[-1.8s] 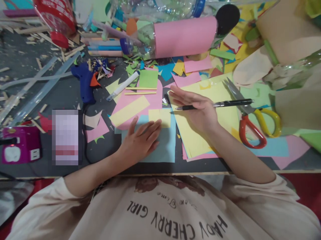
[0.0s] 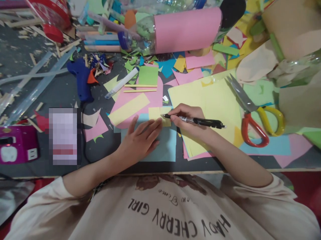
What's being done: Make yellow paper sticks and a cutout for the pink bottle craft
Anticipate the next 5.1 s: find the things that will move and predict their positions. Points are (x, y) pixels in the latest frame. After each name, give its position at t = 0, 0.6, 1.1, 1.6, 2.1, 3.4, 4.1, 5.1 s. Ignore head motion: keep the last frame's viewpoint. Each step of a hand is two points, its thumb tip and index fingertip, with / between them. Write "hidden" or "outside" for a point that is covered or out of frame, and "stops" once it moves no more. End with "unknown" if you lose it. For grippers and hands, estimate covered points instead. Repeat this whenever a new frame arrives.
black pen: (194, 121) (194, 121) (191, 122) (193, 122) (202, 120) (208, 117) (203, 117) (213, 111)
right hand: (168, 117)/(169, 120) (169, 115)/(169, 120) (169, 117)/(169, 123) (172, 113)/(172, 121) (179, 111)/(179, 118) (181, 111)/(184, 117) (180, 113)/(183, 117) (187, 106)/(189, 114)

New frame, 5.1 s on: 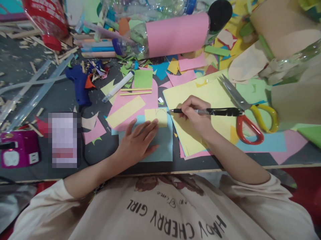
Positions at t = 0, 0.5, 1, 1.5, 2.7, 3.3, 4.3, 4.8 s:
black pen: (206, 111) (183, 116) (184, 117) (183, 116) (171, 122) (172, 121) (179, 117) (180, 117)
right hand: (181, 107)/(184, 114) (163, 113)/(168, 119) (164, 114)/(169, 121) (163, 112)/(167, 119) (154, 119)/(154, 125) (154, 117)/(154, 123) (158, 113)/(161, 120) (161, 112)/(163, 117)

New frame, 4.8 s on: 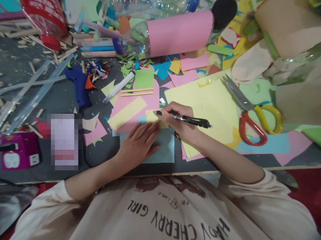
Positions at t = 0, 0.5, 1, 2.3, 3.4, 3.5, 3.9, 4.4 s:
black pen: (183, 119) (184, 118) (185, 117) (194, 98) (183, 95) stops
small yellow paper cutout: (163, 122) (163, 122) (163, 122) (163, 122) (164, 121) (165, 121) (164, 125) (154, 121)
left hand: (158, 143)/(160, 128) (158, 143)/(160, 128) (158, 143)/(160, 128) (157, 142)/(159, 128) (148, 127)/(151, 126) (149, 123)/(151, 120) (171, 122)/(160, 126) (164, 123)/(158, 121)
right hand: (162, 113)/(165, 118) (164, 113)/(169, 118) (165, 113)/(170, 119) (188, 86)/(178, 85) (160, 119)/(162, 114) (160, 118)/(164, 115) (160, 124)/(162, 118) (246, 124)/(259, 109)

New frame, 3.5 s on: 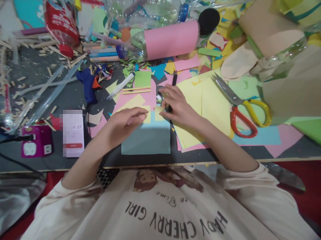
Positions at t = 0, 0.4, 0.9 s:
small yellow paper cutout: (160, 113) (157, 113) (149, 109)
left hand: (146, 116)/(149, 115) (164, 114)/(156, 119) (158, 115)/(154, 115)
right hand: (157, 113)/(160, 111) (155, 116)/(159, 113) (238, 119)/(249, 104)

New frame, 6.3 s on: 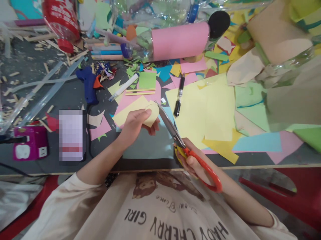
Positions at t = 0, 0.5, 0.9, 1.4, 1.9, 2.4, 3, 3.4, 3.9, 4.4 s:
small yellow paper cutout: (152, 113) (155, 110) (156, 112) (156, 110) (153, 109) (149, 111) (151, 112) (151, 112) (150, 109) (151, 104)
left hand: (156, 111)/(158, 122) (159, 117)/(156, 129) (161, 120)/(157, 131) (157, 116)/(156, 126) (150, 109)/(150, 120) (156, 114)/(157, 126) (159, 117)/(158, 128) (156, 116)/(158, 127) (153, 113)/(156, 123) (144, 103)/(143, 118)

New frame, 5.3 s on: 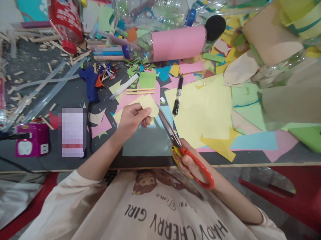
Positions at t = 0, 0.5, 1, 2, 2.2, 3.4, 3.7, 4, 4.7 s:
red and yellow scissors: (180, 146) (181, 146) (182, 146) (178, 141) (178, 141) (215, 117) (224, 111) stops
small yellow paper cutout: (150, 106) (150, 106) (150, 106) (154, 112) (154, 112) hidden hidden hidden hidden
small yellow paper rectangle: (151, 121) (151, 121) (151, 121) hidden hidden (151, 122) (158, 125) (157, 115) (160, 114)
left hand: (153, 110)/(149, 119) (152, 109)/(149, 118) (152, 110)/(148, 119) (156, 117)/(152, 126) (157, 116)/(152, 126) (154, 121)/(154, 112) (166, 127)/(161, 110) (164, 118)/(158, 110) (165, 118)/(160, 119)

